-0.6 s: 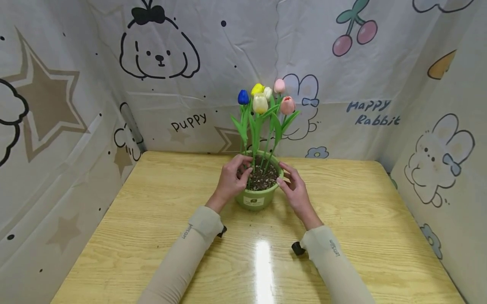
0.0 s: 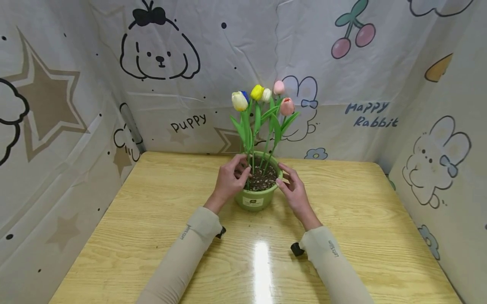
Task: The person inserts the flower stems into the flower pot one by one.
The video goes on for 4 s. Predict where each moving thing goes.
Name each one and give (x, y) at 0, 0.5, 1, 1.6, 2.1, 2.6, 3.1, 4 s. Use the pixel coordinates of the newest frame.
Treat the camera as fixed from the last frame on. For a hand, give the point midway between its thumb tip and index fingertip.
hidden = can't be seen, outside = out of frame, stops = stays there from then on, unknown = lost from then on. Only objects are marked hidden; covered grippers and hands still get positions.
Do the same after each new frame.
left hand: (250, 163) (250, 162) (248, 163) (244, 161) (240, 159) (232, 158) (213, 159) (172, 147)
right hand: (277, 171) (277, 171) (277, 171) (277, 171) (277, 171) (278, 172) (300, 172) (350, 156)

